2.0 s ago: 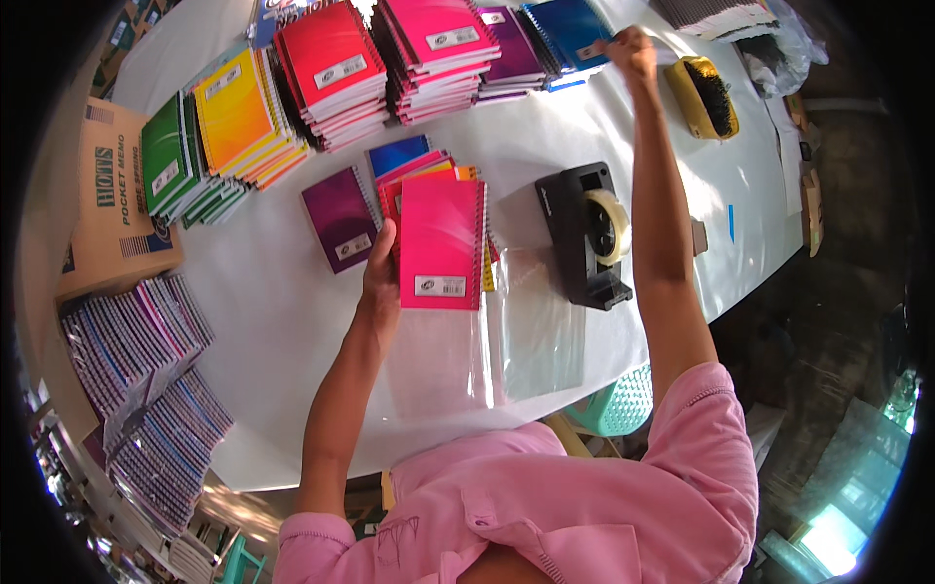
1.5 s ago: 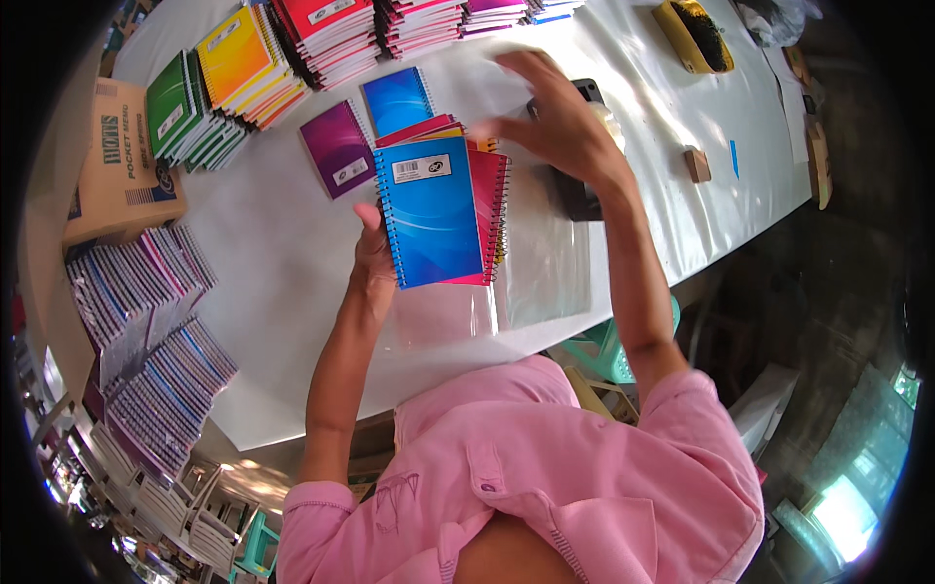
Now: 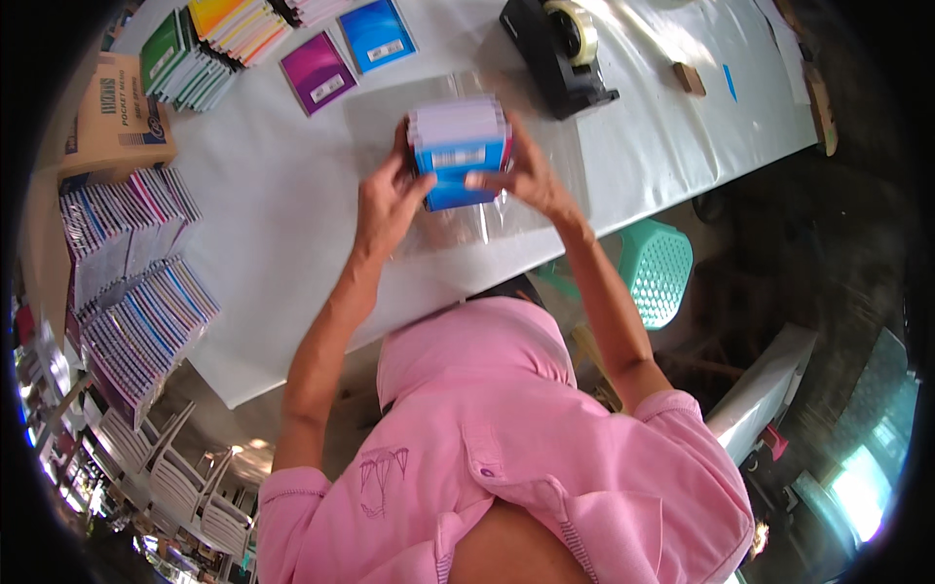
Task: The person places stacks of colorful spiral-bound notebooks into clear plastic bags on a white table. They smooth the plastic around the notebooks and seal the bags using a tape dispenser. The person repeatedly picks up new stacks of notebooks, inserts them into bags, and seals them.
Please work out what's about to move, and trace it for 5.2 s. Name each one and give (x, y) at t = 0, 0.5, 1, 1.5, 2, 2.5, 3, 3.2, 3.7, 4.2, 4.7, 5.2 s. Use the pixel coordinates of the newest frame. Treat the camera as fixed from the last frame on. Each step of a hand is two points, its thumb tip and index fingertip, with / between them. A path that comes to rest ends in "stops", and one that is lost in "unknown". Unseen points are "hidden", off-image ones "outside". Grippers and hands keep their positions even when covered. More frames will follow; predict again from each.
blue spiral notebook: (460, 175) (462, 144) (464, 145) (469, 147) (462, 149) (447, 152) (449, 156) (470, 157) (468, 151) (466, 152) (467, 150) (445, 158)
clear plastic wrap: (467, 175) (467, 175) (493, 165) (473, 165) (460, 163) (456, 160) (449, 161) (457, 163) (462, 161) (463, 160) (470, 161) (450, 169)
left hand: (434, 170)/(409, 127) (440, 141)/(429, 128) (444, 140)/(433, 128) (451, 140)/(434, 124) (434, 144)/(411, 130) (433, 163)/(412, 135) (435, 165)/(412, 134) (451, 166)/(429, 129) (451, 159)/(429, 127) (439, 151)/(422, 131) (443, 153)/(427, 138) (406, 161)/(398, 155)
right hand: (463, 179)/(480, 117) (467, 142)/(496, 131) (542, 165)/(551, 164) (492, 200)/(482, 186) (464, 173)/(498, 133) (504, 160)/(502, 138) (456, 200)/(469, 154) (480, 208)/(481, 163) (483, 206)/(473, 165) (499, 204)/(478, 180) (512, 159)/(511, 125) (482, 201)/(465, 165)

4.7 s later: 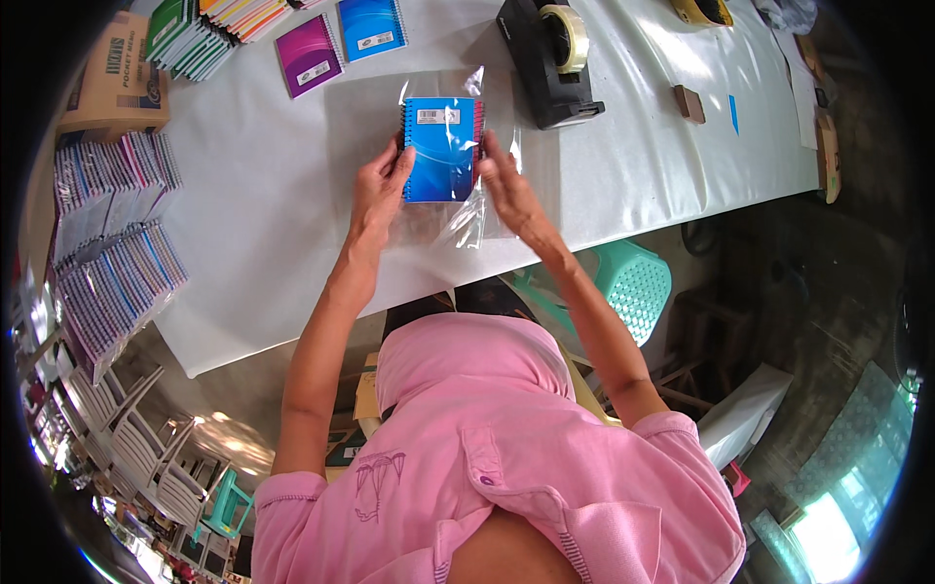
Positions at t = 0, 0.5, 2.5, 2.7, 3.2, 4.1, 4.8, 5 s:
stack of spiral notebooks: (441, 149) (416, 155) (443, 156) (440, 157) (444, 157) (446, 159) (436, 157) (436, 159)
blue spiral notebook: (441, 149) (416, 155) (443, 156) (440, 157) (444, 157) (446, 159) (436, 157) (436, 159)
clear plastic wrap: (441, 161) (419, 167) (428, 163) (424, 164) (438, 163) (445, 164) (435, 164) (436, 166)
left hand: (414, 149)/(404, 133) (377, 154)/(373, 146) (380, 177)/(359, 126) (377, 112)/(405, 69) (425, 135)/(460, 131) (445, 128)/(483, 111) (442, 122)/(522, 79) (441, 127)/(524, 77)
right hand: (484, 163)/(490, 129) (446, 203)/(434, 164) (437, 202)/(443, 203) (442, 204)/(443, 207) (448, 197)/(441, 186) (484, 199)/(452, 175) (581, 97)/(579, 96) (597, 107)/(585, 101)

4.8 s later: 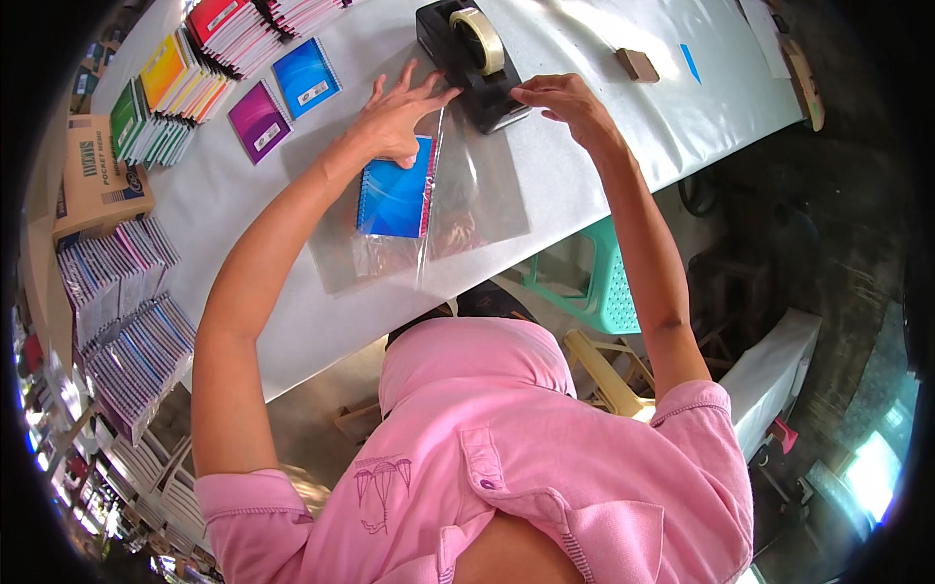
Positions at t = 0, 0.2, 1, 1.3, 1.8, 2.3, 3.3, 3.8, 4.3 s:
stack of spiral notebooks: (396, 187) (397, 189) (408, 191) (410, 192) (416, 186) (384, 173) (389, 162) stops
blue spiral notebook: (396, 187) (397, 189) (410, 191) (413, 192) (418, 186) hidden hidden hidden hidden
clear plastic wrap: (397, 194) (398, 196) (408, 198) (409, 199) (416, 190) (387, 173) (389, 165) stops
left hand: (395, 153)/(458, 91) (395, 157)/(460, 89) (411, 156)/(473, 88) (415, 161)/(473, 88) (396, 126)/(377, 81) (377, 212)/(324, 141) (370, 207)/(358, 167) (397, 182)/(345, 139) (365, 210)/(337, 172)
right hand: (516, 94)/(518, 92) (535, 98)/(525, 95) (438, 171)/(454, 168) (420, 178)/(436, 168) (423, 180)/(464, 182) (405, 209)/(434, 128) (422, 208)/(416, 155) (397, 208)/(405, 158) (385, 231)/(387, 197)

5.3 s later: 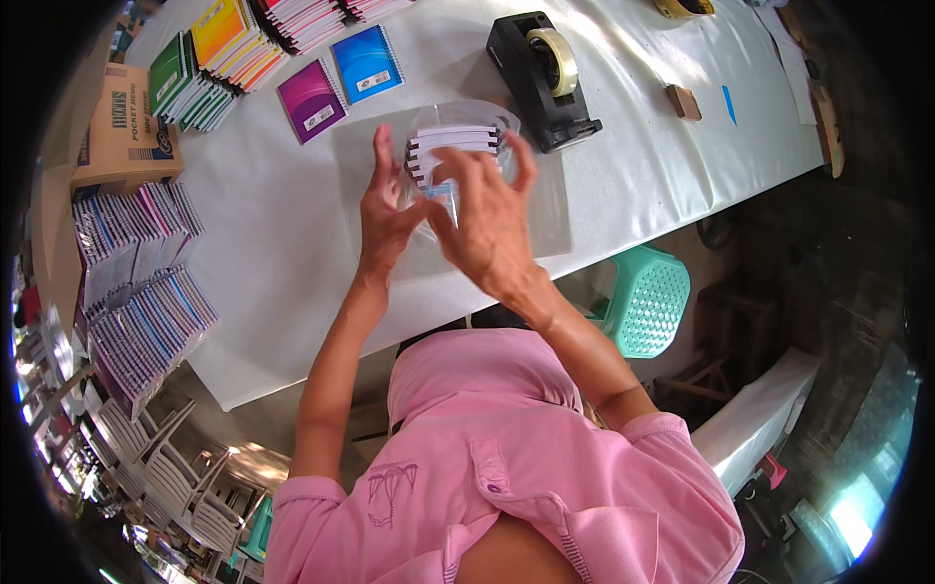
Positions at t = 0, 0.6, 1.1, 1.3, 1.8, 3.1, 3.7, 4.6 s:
clear plastic wrap: (456, 158) (454, 160) (451, 155) (448, 154) (452, 158) (458, 185) (458, 179) (454, 165)
left hand: (439, 188)/(384, 130) (429, 206)/(414, 173) (425, 178)/(432, 153) (431, 168)/(430, 129) (395, 169)/(385, 117) (425, 246)/(412, 218) (404, 216)/(374, 171) (439, 196)/(408, 136)
right hand: (436, 197)/(443, 158) (482, 207)/(493, 161) (466, 175)/(474, 156) (467, 161)/(479, 143) (499, 165)/(498, 120) (452, 262)/(445, 230) (515, 201)/(508, 199) (470, 197)/(496, 132)

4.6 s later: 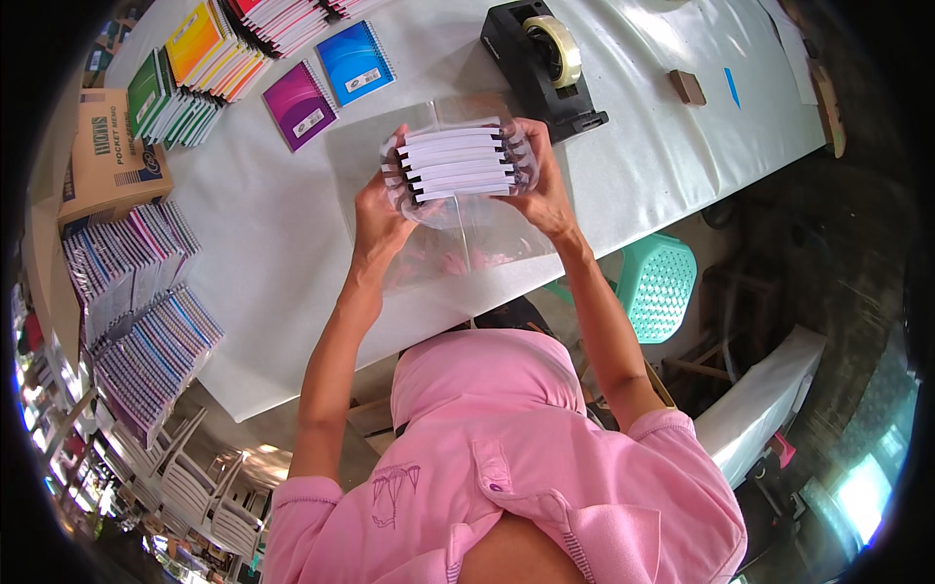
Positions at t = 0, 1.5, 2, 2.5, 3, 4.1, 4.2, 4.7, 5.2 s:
stack of spiral notebooks: (457, 162) (463, 157) (463, 160) (467, 159) (461, 160) (468, 149) (455, 154) (446, 163) (438, 157)
clear plastic wrap: (457, 165) (460, 149) (462, 160) (466, 159) (462, 159) (468, 149) (455, 154) (446, 162) (439, 157)
left hand: (443, 197)/(408, 136) (440, 152)/(453, 135) (421, 194)/(458, 143) (412, 190)/(460, 141) (420, 190)/(462, 140) (406, 214)/(362, 112) (421, 202)/(366, 100) (391, 128)/(371, 76) (411, 206)/(406, 168)
right hand: (477, 198)/(500, 129) (480, 145)/(474, 132) (576, 114)/(574, 99) (606, 132)/(599, 134) (475, 180)/(479, 197) (453, 192)/(475, 121) (460, 200)/(472, 123) (505, 172)/(502, 167) (469, 202)/(467, 157)

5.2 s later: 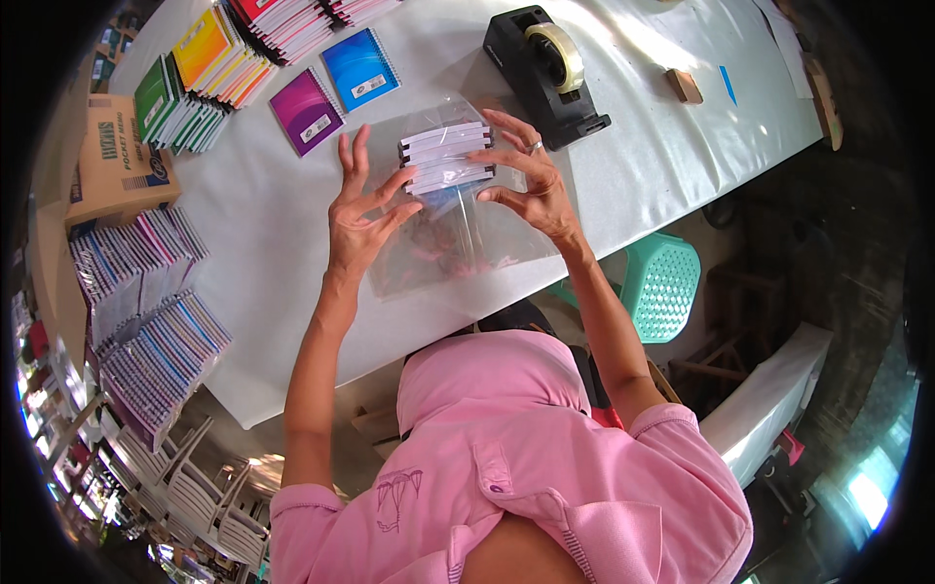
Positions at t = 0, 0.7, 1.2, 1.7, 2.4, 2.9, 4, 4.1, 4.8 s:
stack of spiral notebooks: (446, 159) (447, 160) (452, 170) (453, 172) (458, 172) (457, 172) (465, 171) (473, 186) (188, 259)
clear plastic wrap: (446, 159) (448, 153) (453, 159) (457, 166) (458, 172) (457, 172) (465, 171) (473, 186) (188, 259)
left hand: (419, 208)/(414, 170) (430, 169)/(444, 141) (430, 161)/(443, 148) (414, 201)/(447, 157) (415, 203)/(457, 157) (421, 202)/(456, 158) (460, 206)/(472, 116) (451, 212)/(477, 140) (88, 424)/(76, 438)
right hand: (476, 203)/(473, 159) (459, 172)/(473, 148) (466, 164)/(463, 148) (490, 179)/(459, 168) (604, 142)/(595, 142) (486, 179)/(485, 204) (542, 169)/(547, 154) (538, 157)/(509, 179) (178, 259)/(189, 204)

